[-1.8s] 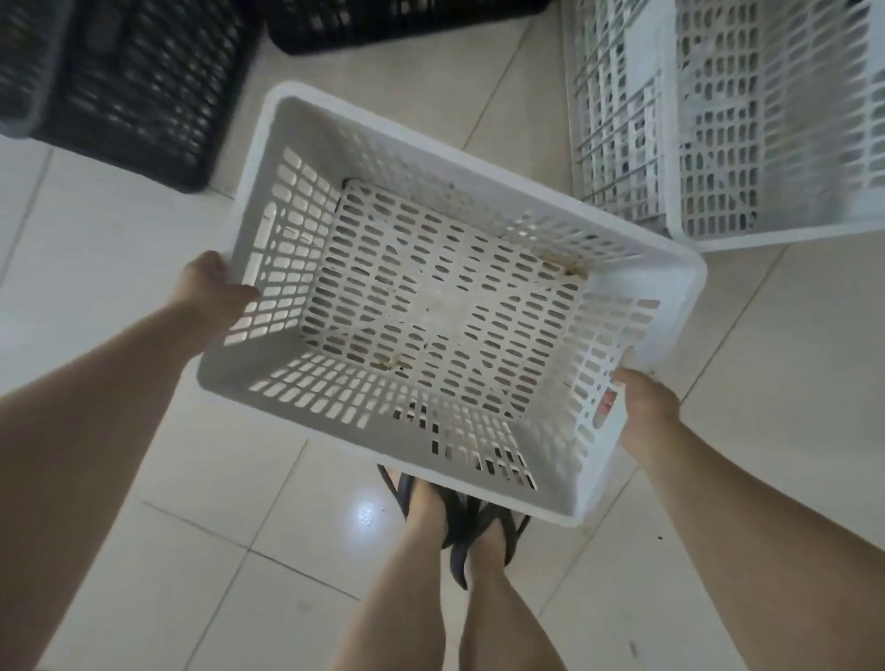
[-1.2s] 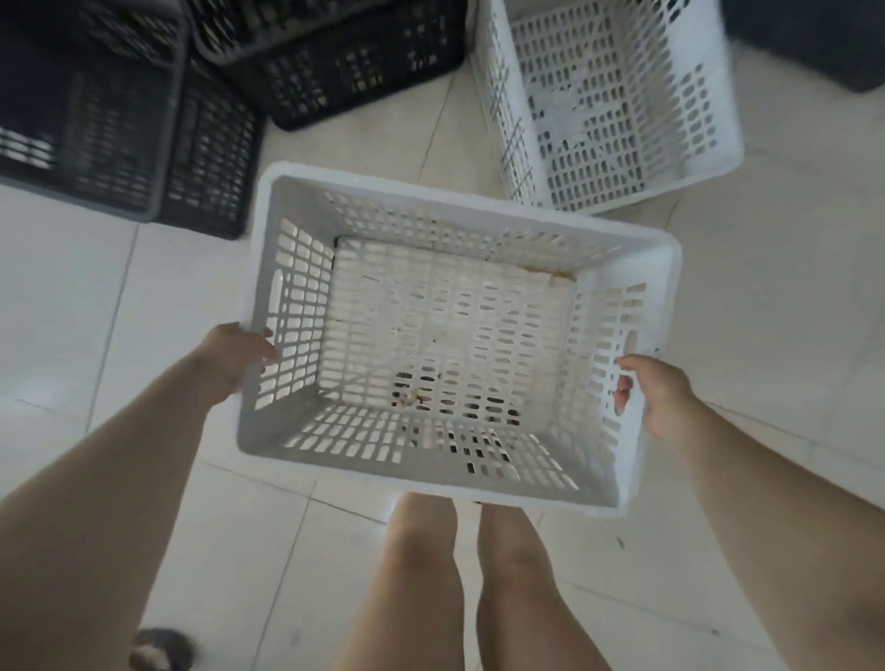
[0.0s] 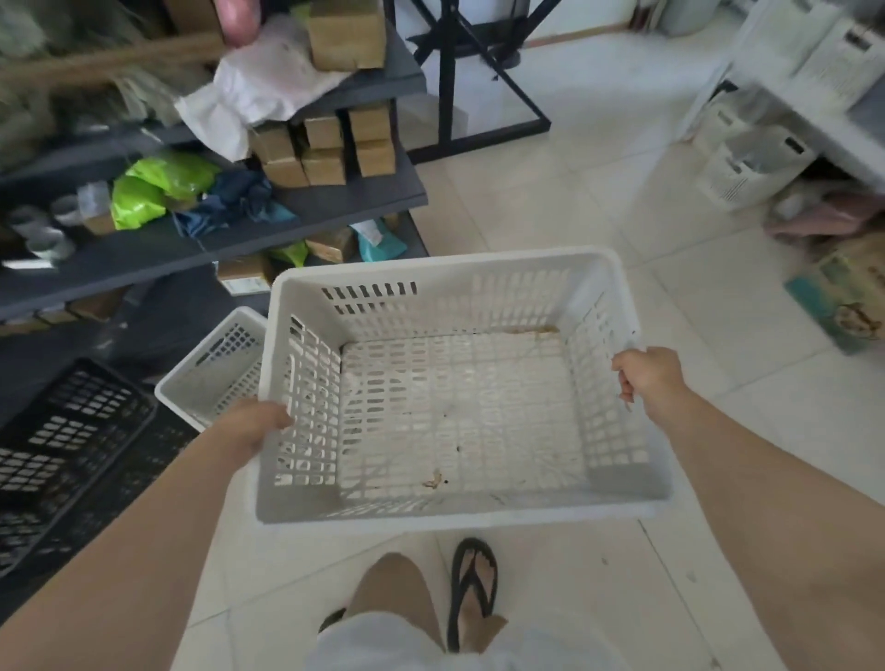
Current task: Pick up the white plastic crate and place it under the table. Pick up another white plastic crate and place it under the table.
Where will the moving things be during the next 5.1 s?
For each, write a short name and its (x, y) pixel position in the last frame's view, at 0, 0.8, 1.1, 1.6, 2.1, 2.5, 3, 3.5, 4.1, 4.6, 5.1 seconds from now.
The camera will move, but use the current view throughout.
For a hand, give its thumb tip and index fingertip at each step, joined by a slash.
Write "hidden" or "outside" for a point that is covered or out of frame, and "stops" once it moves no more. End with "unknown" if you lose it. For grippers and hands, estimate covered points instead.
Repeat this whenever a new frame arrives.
white plastic crate: (456, 392) (562, 198) (576, 151) (542, 95) (496, 102) (477, 155) (472, 168) (473, 160) (476, 177) stops
left hand: (286, 429)/(285, 419) (458, 163)/(450, 168) (486, 114)/(485, 116) (476, 64)/(468, 71) (446, 72)/(446, 72) (435, 142)/(435, 139) (438, 161)/(427, 167) (457, 166)/(440, 164) (464, 25)/(445, 16) (507, 73)/(477, 74) (600, 176)/(574, 194)
right hand: (616, 366)/(621, 365) (701, 178)/(699, 180) (698, 115)/(695, 119) (638, 39)/(637, 40) (564, 46)/(563, 46) (532, 112)/(532, 109) (534, 131)/(537, 132) (532, 132)/(542, 133) (492, 22)/(489, 33) (500, 30)/(491, 34) (520, 74)/(512, 78)

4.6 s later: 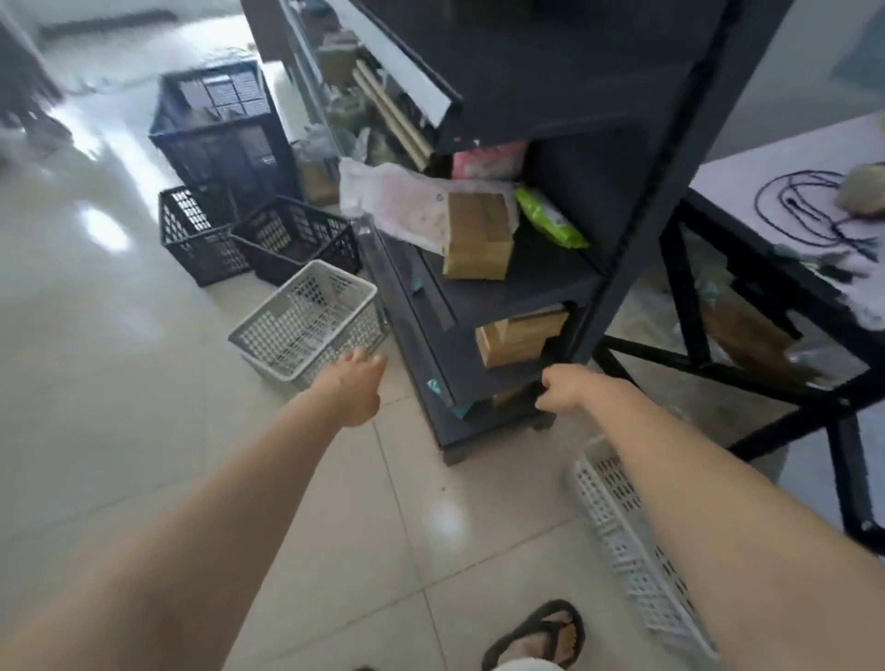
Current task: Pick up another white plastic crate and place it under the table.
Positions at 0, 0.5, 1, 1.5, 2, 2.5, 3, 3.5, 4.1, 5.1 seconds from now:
white plastic crate: (308, 328) (308, 328) (308, 328) (308, 328) (308, 328) (307, 321) (291, 324) (234, 282) (257, 346) (386, 603)
left hand: (370, 394)/(377, 358) (14, 436)/(28, 412) (94, 329)/(103, 322) (140, 293)/(142, 294) (209, 310)/(209, 314) (262, 352)/(247, 361) (223, 358)/(220, 349) (145, 292)/(143, 288) (190, 287)/(176, 282) (406, 416)/(412, 405)
right hand: (536, 407)/(546, 401) (264, 372)/(275, 369) (268, 269)/(280, 267) (275, 233)/(285, 237) (303, 259)/(312, 263) (346, 284)/(355, 276) (343, 284)/(341, 283) (305, 260)/(307, 257) (336, 386)/(339, 382) outside

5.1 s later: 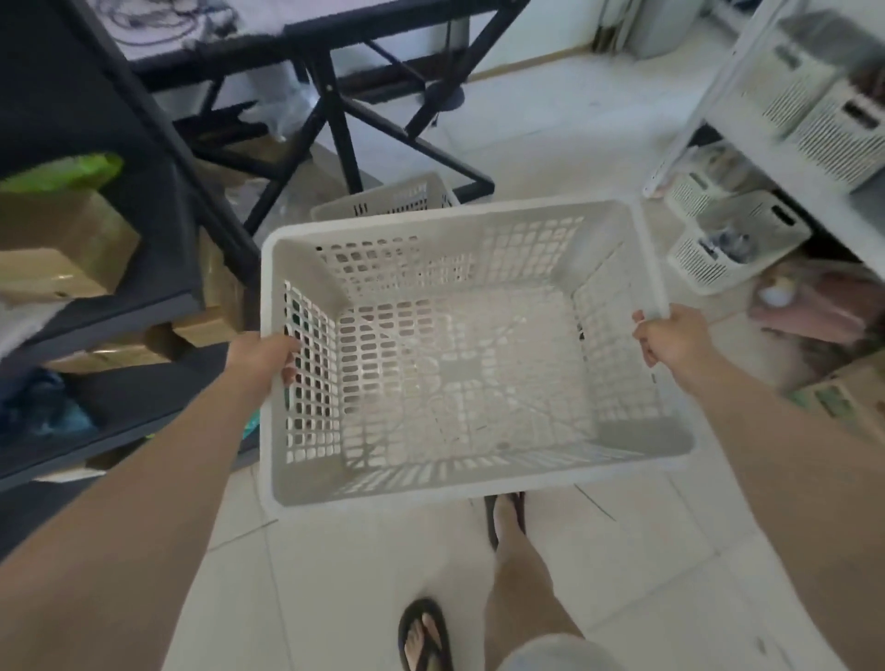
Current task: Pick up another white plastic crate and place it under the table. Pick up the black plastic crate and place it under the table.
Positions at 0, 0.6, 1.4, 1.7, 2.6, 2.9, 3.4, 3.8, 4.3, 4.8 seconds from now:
white plastic crate: (466, 360) (428, 215) (377, 162) (378, 170) (371, 187) stops
left hand: (300, 348)/(287, 346) (300, 215)/(299, 219) (298, 166)/(297, 166) (306, 204)/(298, 212) (273, 172)/(259, 178) (249, 265)/(242, 269) outside outside outside outside
right hand: (640, 334)/(636, 326) (551, 168)/(541, 164) (458, 132)/(456, 129) (459, 149)/(472, 147) (357, 116)/(362, 111) (286, 179)/(297, 174) (103, 411)/(121, 390) outside outside outside

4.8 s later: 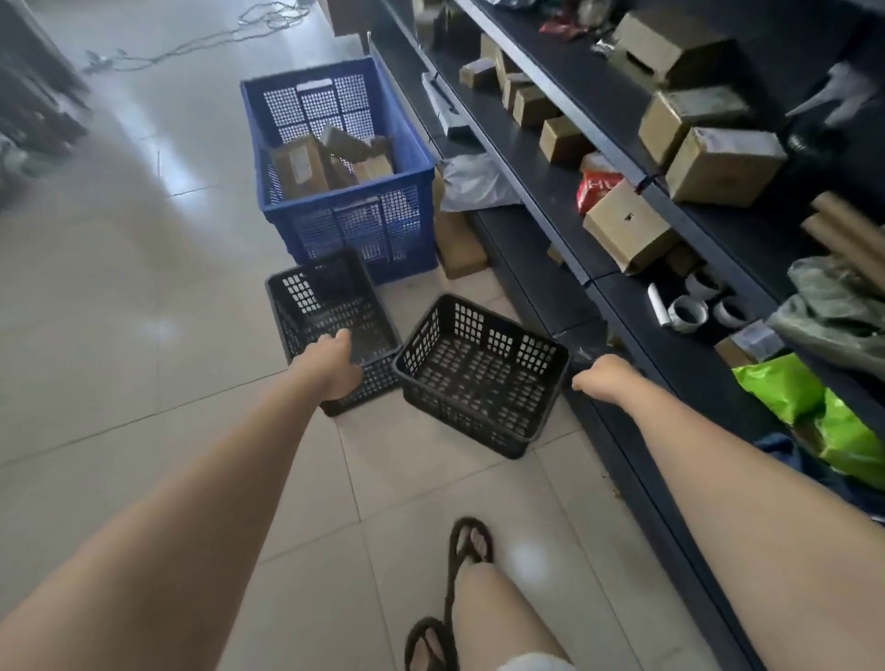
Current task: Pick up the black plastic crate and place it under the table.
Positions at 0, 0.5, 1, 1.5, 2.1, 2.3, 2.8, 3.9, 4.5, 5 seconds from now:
black plastic crate: (481, 374) (481, 374) (481, 371) (496, 367) (548, 427) (597, 538) outside hidden hidden hidden
left hand: (356, 369)/(343, 346) (389, 273)/(385, 263) (427, 334)/(417, 326) (428, 317)/(427, 314) (505, 312)/(509, 306) (572, 384)/(577, 375) outside unknown
right hand: (573, 384)/(593, 374) (548, 304)/(557, 317) (548, 393)/(558, 400) (574, 406)/(579, 399) (621, 579)/(633, 568) outside outside unknown

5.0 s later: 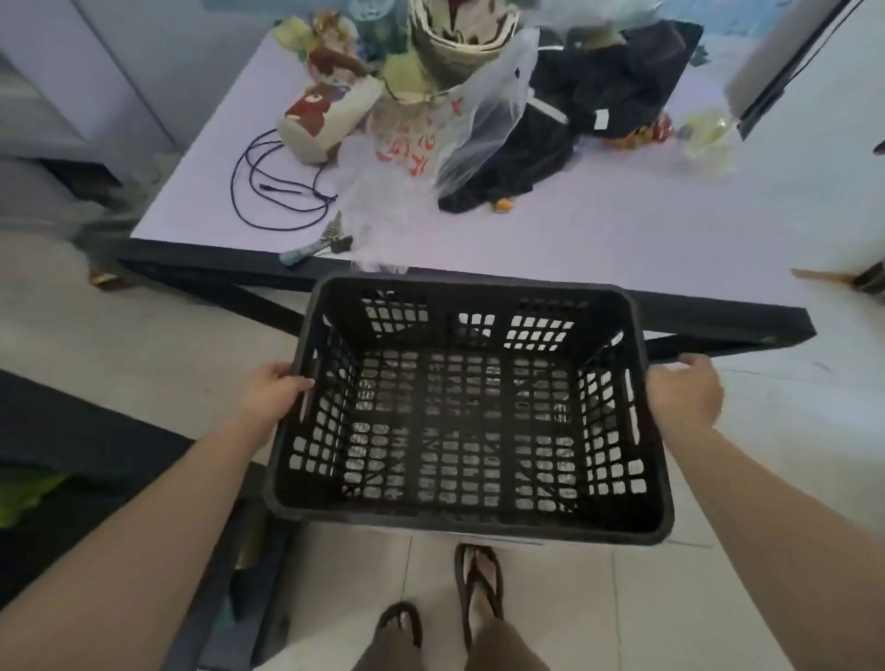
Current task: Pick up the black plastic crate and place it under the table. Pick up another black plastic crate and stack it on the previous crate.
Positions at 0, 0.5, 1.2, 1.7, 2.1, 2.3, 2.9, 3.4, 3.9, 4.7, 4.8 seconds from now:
black plastic crate: (466, 411) (289, 566) stops
left hand: (311, 382)/(295, 369) (211, 460)/(202, 444) outside unknown
right hand: (658, 370)/(676, 359) (448, 336)/(445, 319) outside outside outside unknown

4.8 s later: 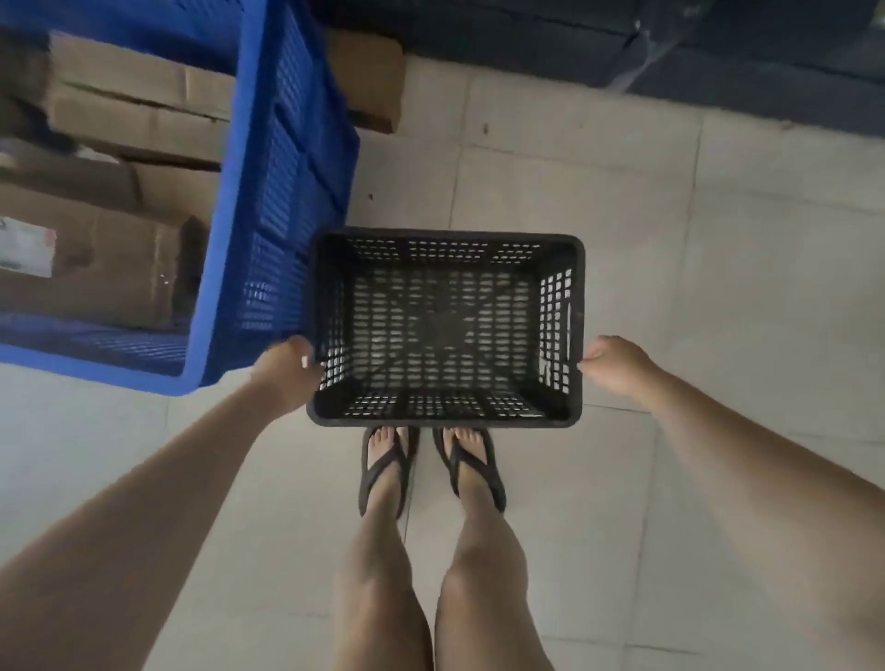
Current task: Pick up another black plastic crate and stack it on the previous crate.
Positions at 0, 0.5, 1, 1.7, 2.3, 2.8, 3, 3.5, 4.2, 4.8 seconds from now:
black plastic crate: (444, 328) (443, 317) (590, 331) outside outside outside outside hidden hidden hidden
left hand: (312, 365)/(309, 359) (319, 342)/(315, 326) (391, 305)/(403, 282) outside outside unknown
right hand: (584, 366)/(587, 374) (567, 323)/(569, 319) (824, 390)/(820, 384) outside outside outside unknown

